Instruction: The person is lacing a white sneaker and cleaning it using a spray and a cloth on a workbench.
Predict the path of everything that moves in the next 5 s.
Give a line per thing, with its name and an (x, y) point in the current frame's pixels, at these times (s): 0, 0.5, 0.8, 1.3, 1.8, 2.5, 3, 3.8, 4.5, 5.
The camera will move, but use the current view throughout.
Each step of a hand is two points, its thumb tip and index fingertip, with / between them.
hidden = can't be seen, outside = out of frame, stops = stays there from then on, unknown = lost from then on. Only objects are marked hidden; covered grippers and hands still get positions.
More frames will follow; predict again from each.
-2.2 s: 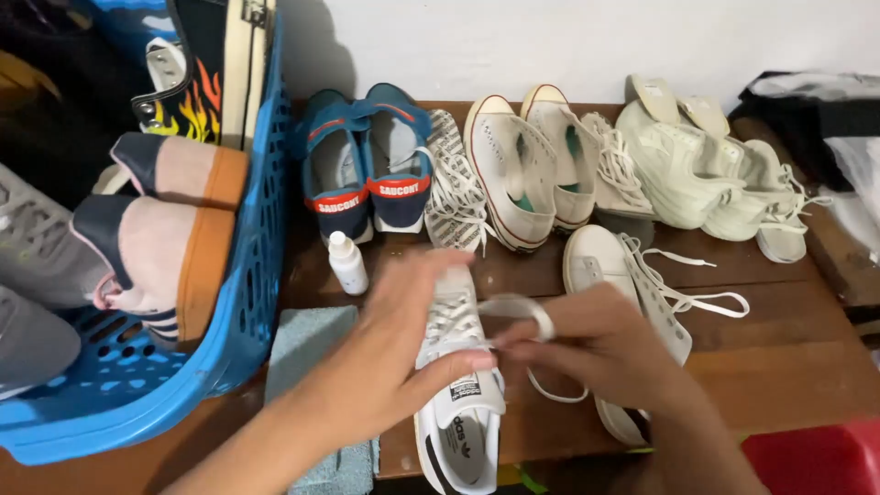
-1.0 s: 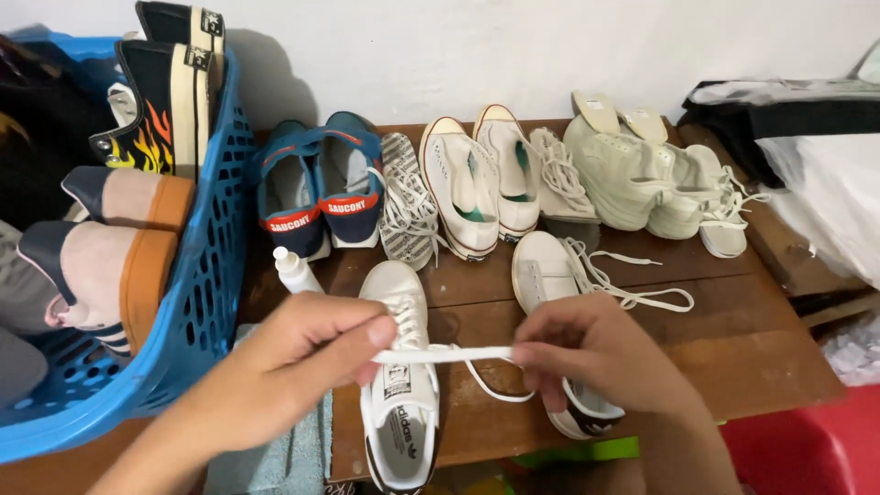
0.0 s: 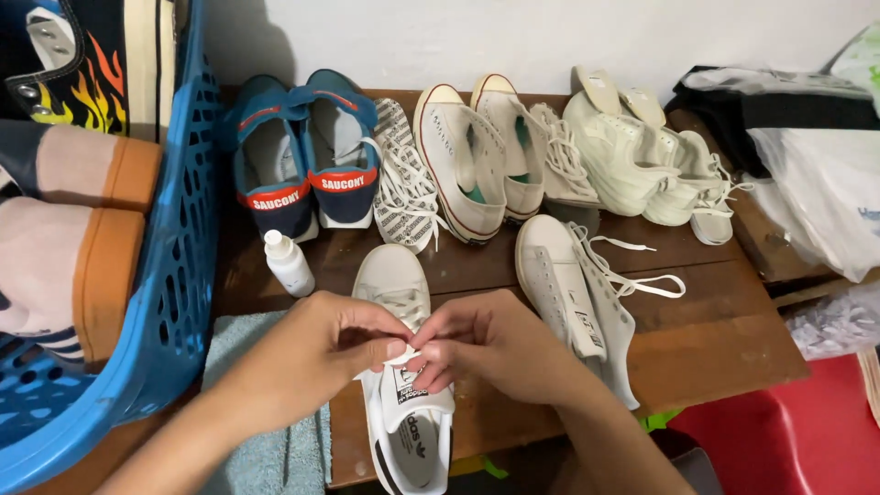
white shoelace: (404, 352) (417, 331) (422, 334) (429, 325) (425, 322) (436, 332) (430, 347) (421, 346) stops
left hand: (403, 347)/(421, 355) (404, 329)/(406, 339) (424, 362)/(423, 368) (397, 380)/(412, 386) (424, 370)/(430, 394) (447, 356)/(443, 368) (408, 394)/(380, 334) (400, 389)/(346, 418) (394, 364)/(356, 395) (441, 399)/(385, 394)
right hand: (422, 352)/(413, 354) (427, 370)/(454, 334) (428, 370)/(459, 353) (461, 360)/(467, 347) (466, 360)/(483, 348) (458, 354)/(455, 360) (532, 363)/(540, 382) (464, 340)/(462, 357) (484, 366)/(497, 376) (456, 365)/(472, 372)

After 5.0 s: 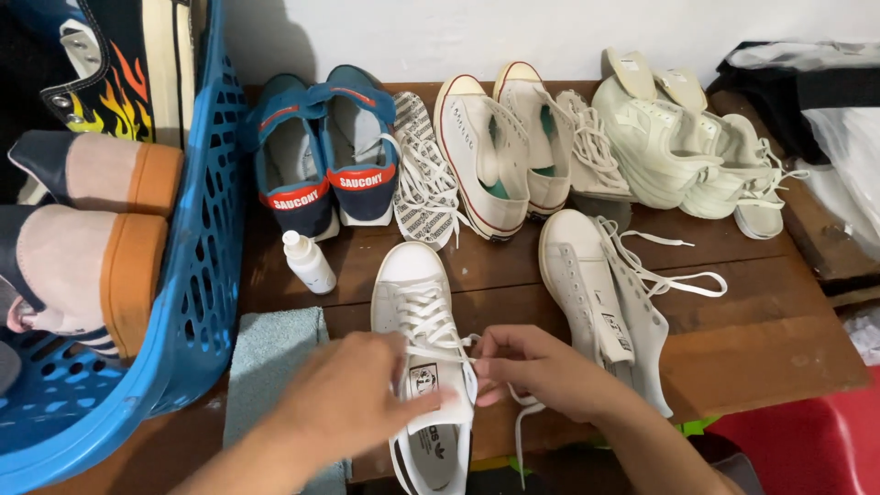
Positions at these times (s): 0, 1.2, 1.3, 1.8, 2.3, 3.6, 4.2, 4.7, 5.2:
white shoelace: (440, 344) (472, 345) (475, 348) (480, 341) (427, 333) (374, 362) (398, 357) (412, 351) (416, 336)
left hand: (456, 402)/(400, 396) (375, 371)/(384, 375) (375, 371)/(381, 376) (381, 372)/(390, 373) (387, 375)/(392, 377) (244, 400)/(259, 421) (267, 422)/(282, 447) (369, 364)/(370, 374) (393, 354)/(390, 375)
right hand: (473, 367)/(489, 374) (599, 288)/(579, 308) (696, 261)/(690, 309) (771, 204)/(772, 156) (424, 363)/(429, 357) (421, 384)/(439, 360) (437, 389)/(455, 330) (436, 393)/(456, 335) (437, 388)/(484, 381)

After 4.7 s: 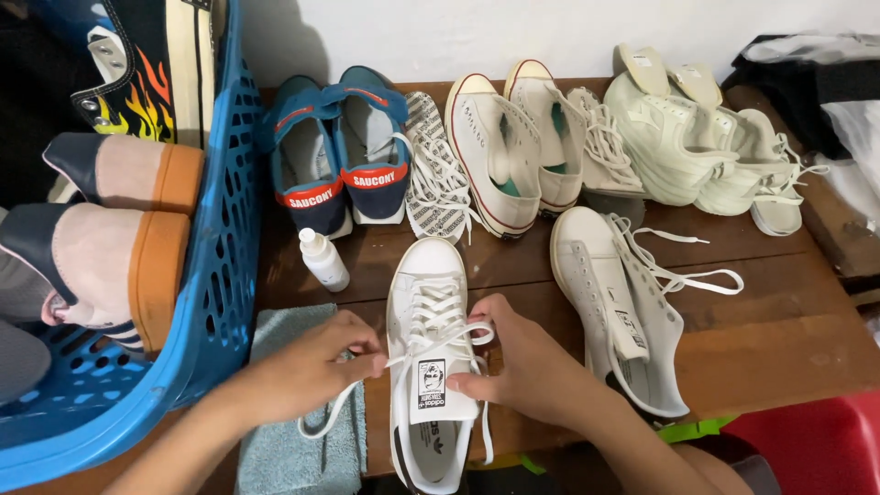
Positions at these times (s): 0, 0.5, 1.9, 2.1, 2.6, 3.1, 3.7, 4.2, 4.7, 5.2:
white shoelace: (429, 344) (433, 329) (446, 320) (446, 320) (446, 320) (446, 320) (446, 320) (416, 335) (415, 342) (420, 347)
left hand: (384, 358)/(385, 369) (408, 349)/(405, 370) (455, 400)/(444, 356) (427, 418)/(427, 352) (416, 386)/(425, 379) (445, 406)/(438, 396) (425, 411)/(425, 325) (392, 347)/(380, 387) (360, 333)/(355, 366) (374, 320)/(362, 348)
right hand: (451, 387)/(469, 331) (450, 383)/(497, 377) (475, 387)/(495, 391) (470, 388)/(499, 397) (476, 408)/(485, 373) (487, 399)/(486, 367) (451, 400)/(479, 348) (467, 363)/(482, 387) (564, 285)/(602, 312) (514, 274)/(504, 244)

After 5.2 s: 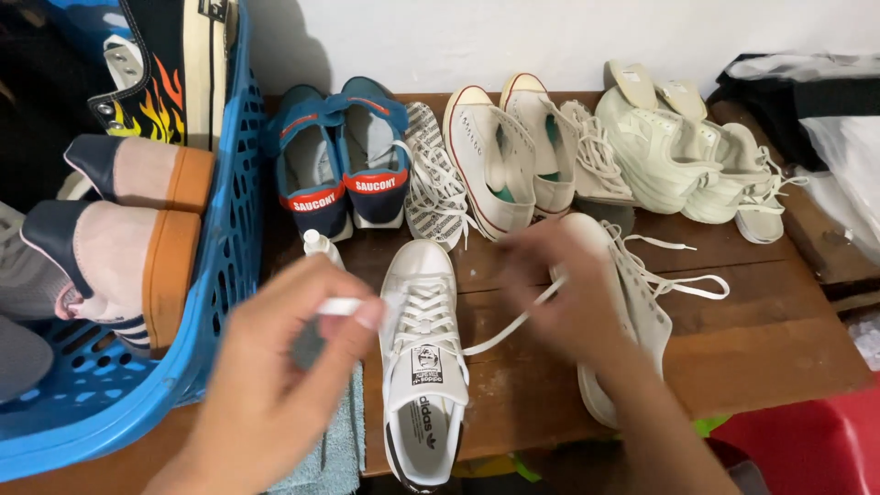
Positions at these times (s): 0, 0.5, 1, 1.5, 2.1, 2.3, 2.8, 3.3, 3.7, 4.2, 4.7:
white shoelace: (426, 327) (462, 325) (514, 324) (450, 287) (416, 300) (417, 308) (433, 342) (449, 333) (444, 340) (448, 342) (448, 346)
left hand: (380, 310)/(368, 337) (444, 369)/(455, 321) (469, 371)/(457, 367) (433, 309)/(462, 337) (426, 338)/(463, 328) (431, 337)/(464, 324) (467, 349)/(474, 352) (439, 363)/(439, 384) (444, 360)/(444, 376) (443, 362)/(449, 377) (445, 354)/(448, 381)
right hand: (510, 274)/(500, 245) (502, 326)/(483, 328) (611, 338)/(563, 335) (500, 358)/(486, 333) (417, 398)/(411, 390) (412, 406)/(394, 387) (492, 353)/(478, 346) (465, 374)/(461, 369) (465, 374)/(462, 373) (467, 374)/(462, 372) (467, 373)/(460, 381)

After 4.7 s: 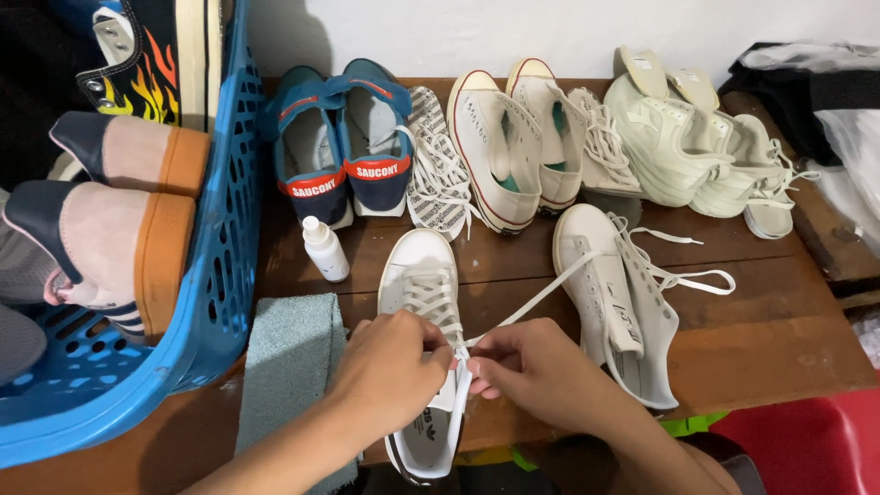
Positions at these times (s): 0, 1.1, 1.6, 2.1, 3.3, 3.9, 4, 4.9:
white shoelace: (454, 341) (457, 333) (443, 342) (441, 338) (461, 340) (467, 342) (471, 344) (482, 336)
left hand: (447, 347)/(450, 374) (455, 359)/(471, 384) (414, 387)/(389, 346) (417, 366)/(368, 390) (411, 372)/(364, 385) (398, 361)/(400, 369) (405, 363)/(398, 373) (406, 363)/(393, 374)
right hand: (470, 366)/(462, 374) (477, 365)/(470, 371) (499, 356)/(491, 361) (489, 351)/(476, 360) (539, 279)/(519, 276) (662, 183)/(653, 189) (576, 233)/(566, 223) (727, 257)/(721, 290)

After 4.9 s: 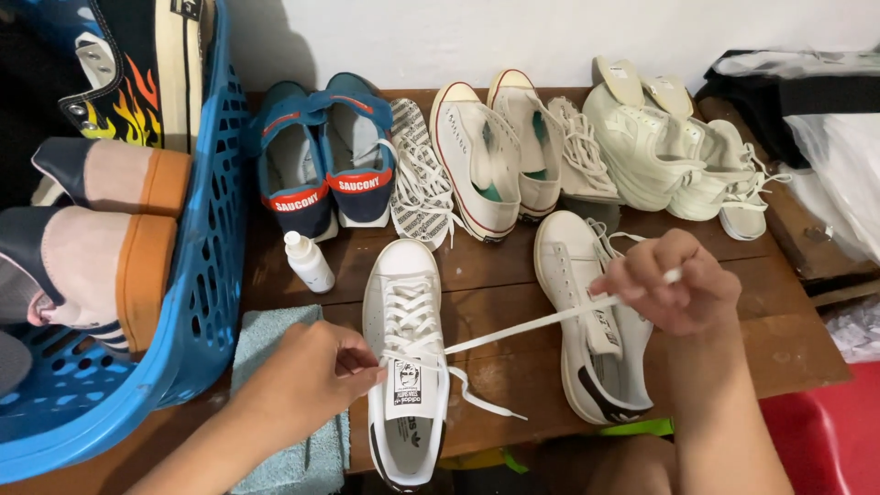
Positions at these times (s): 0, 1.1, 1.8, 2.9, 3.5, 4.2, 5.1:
white shoelace: (461, 345) (395, 338) (382, 363) (389, 336) (393, 359) (409, 342) (413, 346)
left hand: (387, 373)/(375, 384) (371, 371)/(376, 384) (355, 371)/(355, 383) (371, 368)/(367, 376) (305, 393)/(279, 425) (374, 357)/(384, 368) (374, 364)/(356, 384)
right hand: (686, 266)/(684, 296) (384, 373)/(411, 371) (390, 386)/(401, 370) (391, 364)/(399, 366) (436, 373)/(435, 338) (427, 375)/(460, 368) (474, 340)/(515, 356)

